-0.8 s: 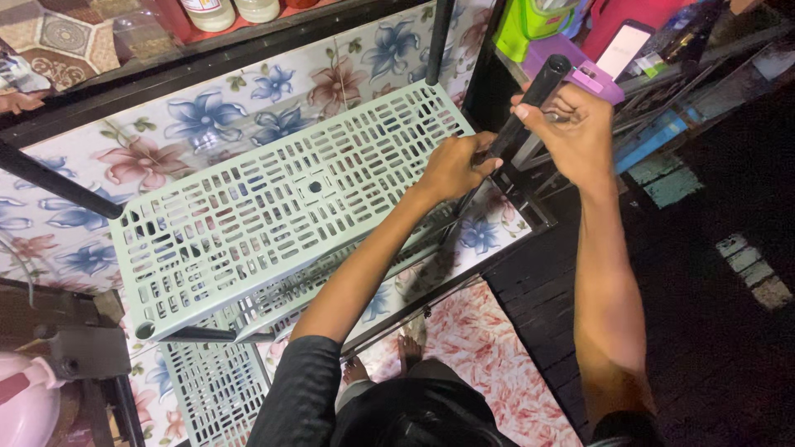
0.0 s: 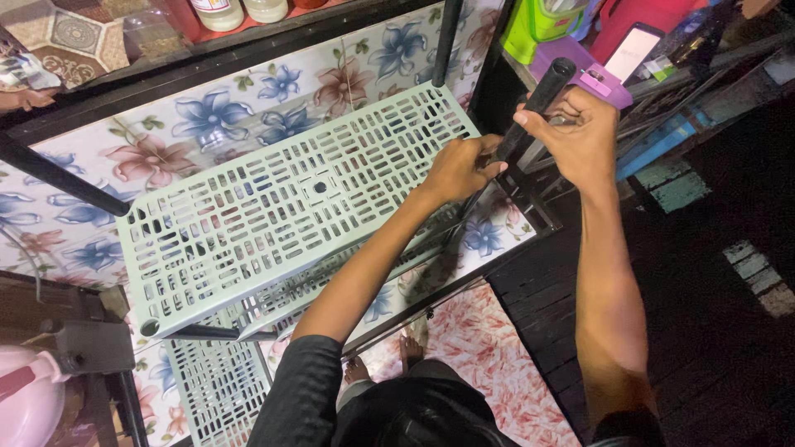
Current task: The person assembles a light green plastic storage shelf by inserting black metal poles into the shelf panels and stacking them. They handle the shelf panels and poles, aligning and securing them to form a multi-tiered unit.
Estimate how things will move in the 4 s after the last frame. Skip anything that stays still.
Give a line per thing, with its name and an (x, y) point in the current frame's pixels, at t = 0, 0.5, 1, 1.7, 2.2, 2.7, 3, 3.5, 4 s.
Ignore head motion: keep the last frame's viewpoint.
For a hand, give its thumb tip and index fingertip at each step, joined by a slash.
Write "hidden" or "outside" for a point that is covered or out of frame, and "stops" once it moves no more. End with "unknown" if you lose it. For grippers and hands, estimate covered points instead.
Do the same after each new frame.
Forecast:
left hand: (504, 167)/(500, 139) (505, 168)/(500, 139) (509, 167)/(503, 140) (511, 160)/(513, 138) (507, 166)/(501, 150) (476, 187)/(478, 151) (398, 204)/(393, 168) (286, 245)/(258, 212) (252, 273)/(220, 246)
right hand: (520, 115)/(529, 100) (519, 113)/(530, 103) (519, 117)/(525, 99) (517, 122)/(523, 106) (507, 134)/(514, 121) (494, 178)/(521, 147) (438, 195)/(447, 164) (316, 243)/(312, 208) (291, 257)/(275, 227)

